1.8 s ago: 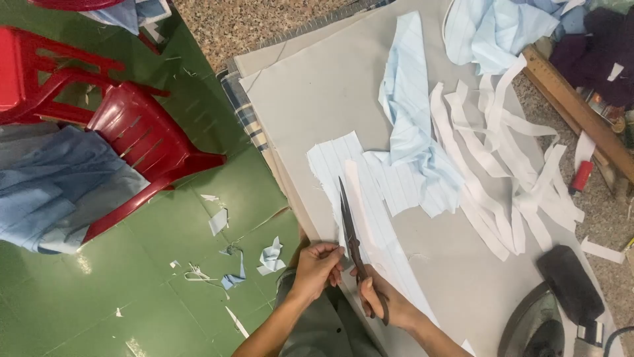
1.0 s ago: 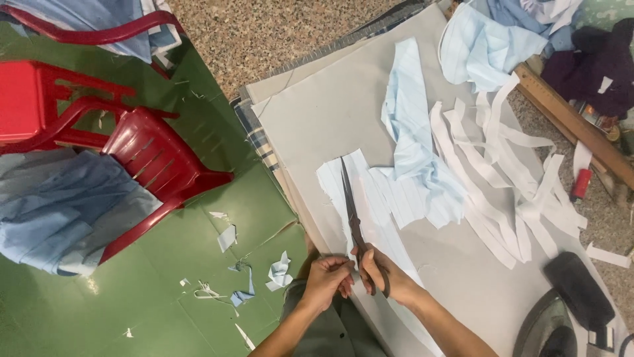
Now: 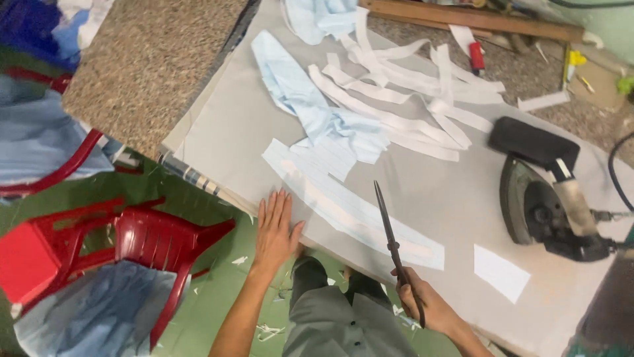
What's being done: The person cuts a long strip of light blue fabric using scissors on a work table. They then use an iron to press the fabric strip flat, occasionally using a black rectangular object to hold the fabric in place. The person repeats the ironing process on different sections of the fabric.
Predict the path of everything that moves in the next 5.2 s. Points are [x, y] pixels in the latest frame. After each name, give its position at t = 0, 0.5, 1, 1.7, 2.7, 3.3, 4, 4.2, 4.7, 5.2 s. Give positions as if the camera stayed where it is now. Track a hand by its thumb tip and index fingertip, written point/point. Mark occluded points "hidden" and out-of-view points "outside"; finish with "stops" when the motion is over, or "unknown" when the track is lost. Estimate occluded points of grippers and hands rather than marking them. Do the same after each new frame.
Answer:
large dark tailor's scissors: [395, 252] [347, 314] [388, 330] [374, 332] [313, 304] [247, 239] [248, 251] [262, 264] [273, 274] [333, 302]
long curved light blue fabric strip: [347, 215] [347, 215] [347, 215] [347, 215] [347, 215] [347, 215] [347, 215] [347, 215] [347, 215] [331, 204]
left hand: [302, 221]/[289, 197] [292, 201]/[287, 170] [291, 202]/[286, 171] [291, 204]/[284, 171] [280, 198]/[279, 168] [245, 180]/[251, 161] [247, 180]/[254, 162] [248, 182]/[254, 163] [254, 185]/[257, 164] [279, 208]/[283, 174]
right hand: [400, 285]/[388, 279] [338, 345]/[324, 335] [379, 355]/[361, 349] outside/[349, 348] [300, 329]/[285, 321] [231, 256]/[223, 254] [231, 270]/[224, 266] [245, 285]/[236, 282] [260, 297]/[250, 314] [321, 328]/[311, 319]

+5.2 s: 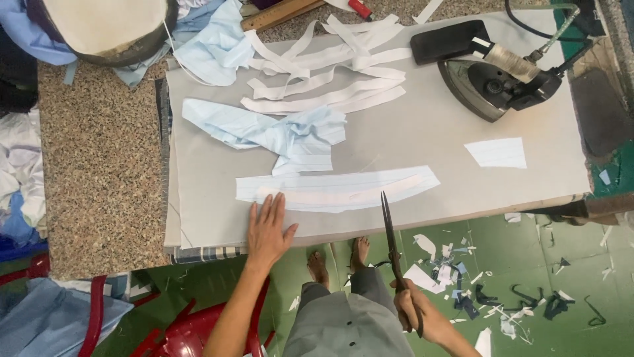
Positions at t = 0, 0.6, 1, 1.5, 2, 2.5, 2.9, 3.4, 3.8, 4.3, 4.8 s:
large dark tailor's scissors: [395, 263] [401, 239] [450, 173] [496, 171] [478, 176] [455, 174] [447, 175] [434, 177] [425, 183] [411, 188] [403, 192]
long curved light blue fabric strip: [337, 192] [313, 196] [309, 194] [326, 199] [327, 201] [322, 201] stops
left hand: [299, 224]/[283, 195] [285, 231]/[263, 210] [377, 206]/[353, 192] [417, 226]/[406, 221] [399, 209]/[401, 200] [400, 203]/[406, 202] [400, 204]/[407, 203] [401, 204]/[411, 209] [401, 204]/[416, 215] [382, 209]/[391, 217] [383, 210]/[388, 213]
right hand: [401, 289]/[388, 290] [412, 265]/[396, 266] [471, 193]/[462, 196] [534, 177]/[520, 176] [514, 171]/[503, 184] [485, 174]/[468, 179] [477, 176]/[466, 180] [462, 177]/[456, 181] [452, 188]/[452, 190] [434, 192]/[438, 199] [428, 200]/[433, 206]

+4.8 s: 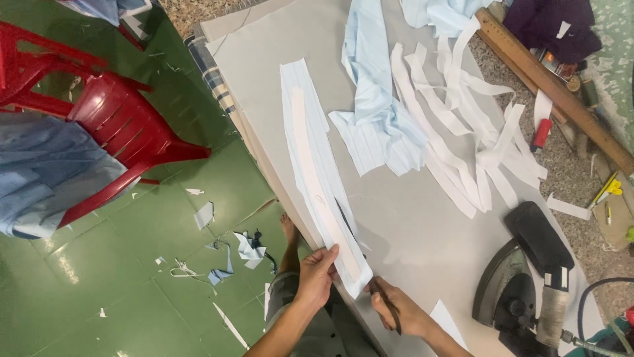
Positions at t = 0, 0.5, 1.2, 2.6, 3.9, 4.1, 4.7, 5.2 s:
large dark tailor's scissors: [365, 261] [352, 242] [351, 219] [320, 173] [374, 226] [415, 273] [467, 340] [455, 335]
long curved light blue fabric strip: [315, 180] [312, 181] [313, 178] [311, 162] [317, 181] [329, 201] [368, 242] [373, 257]
left hand: [336, 248]/[335, 254] [334, 250]/[336, 254] [323, 267]/[310, 278] [296, 137]/[297, 102] [301, 95]/[293, 98] [337, 107]/[332, 115] [406, 219]/[402, 222] [406, 231]/[391, 223]
right hand: [371, 293]/[363, 297] [354, 274]/[346, 268] [359, 251]/[357, 259] [307, 209]/[313, 218] [364, 259]/[342, 261] [396, 302]/[369, 289] outside/[392, 326] outside/[391, 325]

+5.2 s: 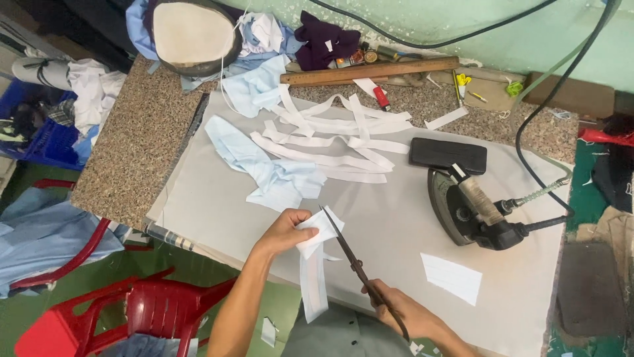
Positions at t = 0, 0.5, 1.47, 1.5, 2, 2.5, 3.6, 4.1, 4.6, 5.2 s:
large dark tailor's scissors: [360, 272] [341, 213] [196, 139] stops
long curved light blue fabric strip: [313, 263] [241, 212] [206, 201] [206, 202] [184, 197] [102, 168] [382, 246] [382, 246] [382, 246] [341, 268]
steam iron: [470, 209] [470, 209] [470, 209] [470, 209] [470, 209] [470, 209] [463, 253] [466, 265] [474, 227] [487, 230]
black rectangular block: [448, 156] [448, 156] [448, 156] [448, 156] [448, 156] [448, 156] [448, 156] [454, 160] [414, 265] [428, 280]
crumpled light blue fabric remnant: [266, 170] [266, 170] [266, 170] [266, 170] [267, 167] [224, 138] stops
left hand: [317, 230]/[301, 234] [173, 182]/[178, 178] [197, 197]/[202, 201] [197, 197]/[201, 201] [152, 198]/[153, 195] [124, 199]/[127, 203] [389, 219]/[389, 199] [442, 177]/[446, 152] [416, 287]/[414, 266] [359, 269]/[351, 257]
right hand: [373, 304]/[361, 298] [336, 249]/[349, 233] [208, 178]/[210, 172] [206, 176]/[210, 172] [230, 162]/[234, 160] [238, 208]/[243, 186] [459, 241]/[474, 244] [468, 254]/[484, 252] [466, 213]/[488, 215] [480, 219]/[484, 206]

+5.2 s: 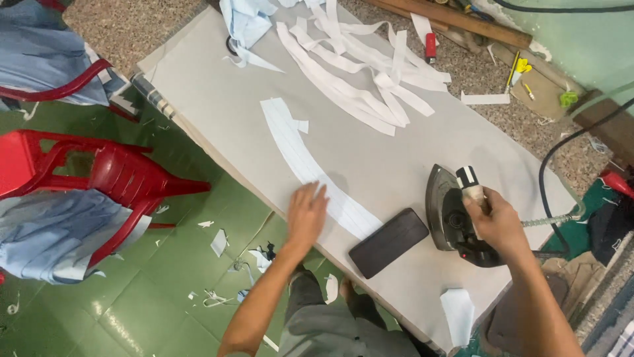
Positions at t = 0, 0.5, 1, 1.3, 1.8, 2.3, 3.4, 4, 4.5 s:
long curved light blue fabric strip: [313, 178] [303, 161] [289, 141] [287, 140] [312, 177] [310, 172] stops
steam iron: [466, 218] [407, 191] [344, 213] [345, 209] [378, 188] [405, 186] [299, 127] [299, 123] [300, 129]
black rectangular block: [388, 243] [388, 243] [388, 243] [388, 243] [388, 243] [400, 242] [327, 199] [322, 194] [333, 202]
left hand: [328, 199]/[325, 186] [251, 84]/[256, 78] [275, 146]/[284, 123] [275, 144]/[283, 123] [277, 144]/[286, 126] [402, 277]/[404, 236] [322, 216]/[343, 193] [329, 172]/[298, 143] [328, 218]/[348, 193]
right hand: [468, 201]/[477, 193] [398, 166]/[415, 149] [309, 185]/[329, 175] [311, 180]/[330, 173] [352, 164]/[370, 155] [429, 195]/[412, 172] [259, 92]/[279, 97] [258, 95]/[280, 95] [261, 92]/[285, 94]

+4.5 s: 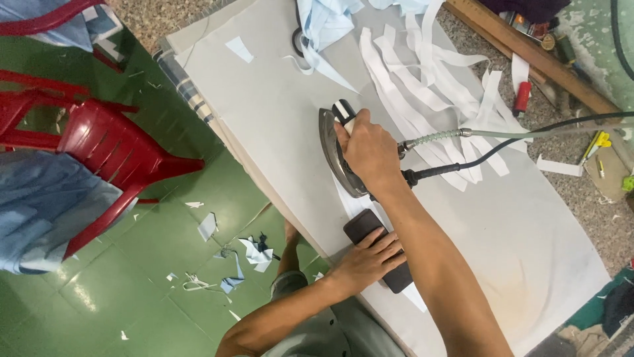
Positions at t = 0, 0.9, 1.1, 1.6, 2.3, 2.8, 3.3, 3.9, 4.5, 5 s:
steam iron: [350, 153] [373, 206] [379, 217] [420, 272] [432, 290] [428, 286] [407, 260] [361, 164] [495, 340] [539, 312]
black rectangular block: [380, 250] [318, 115] [325, 124] [353, 174] [351, 175] [334, 148] [323, 122] [286, 87] [416, 286] [586, 256]
left hand: [372, 266]/[407, 252] [302, 130]/[340, 116] [311, 137]/[346, 129] [342, 183]/[370, 178] [332, 192]/[368, 175] [316, 167]/[352, 148] [302, 140]/[341, 125] [293, 115]/[299, 76] [394, 300]/[419, 294] [537, 268]/[555, 252]
right hand: [337, 124]/[361, 128] [354, 201]/[375, 199] [362, 209]/[380, 212] [405, 271]/[418, 263] [442, 317]/[438, 289] [410, 288]/[430, 281] [392, 260]/[409, 253] [343, 153]/[364, 161] [493, 332]/[507, 343] [548, 295]/[554, 303]

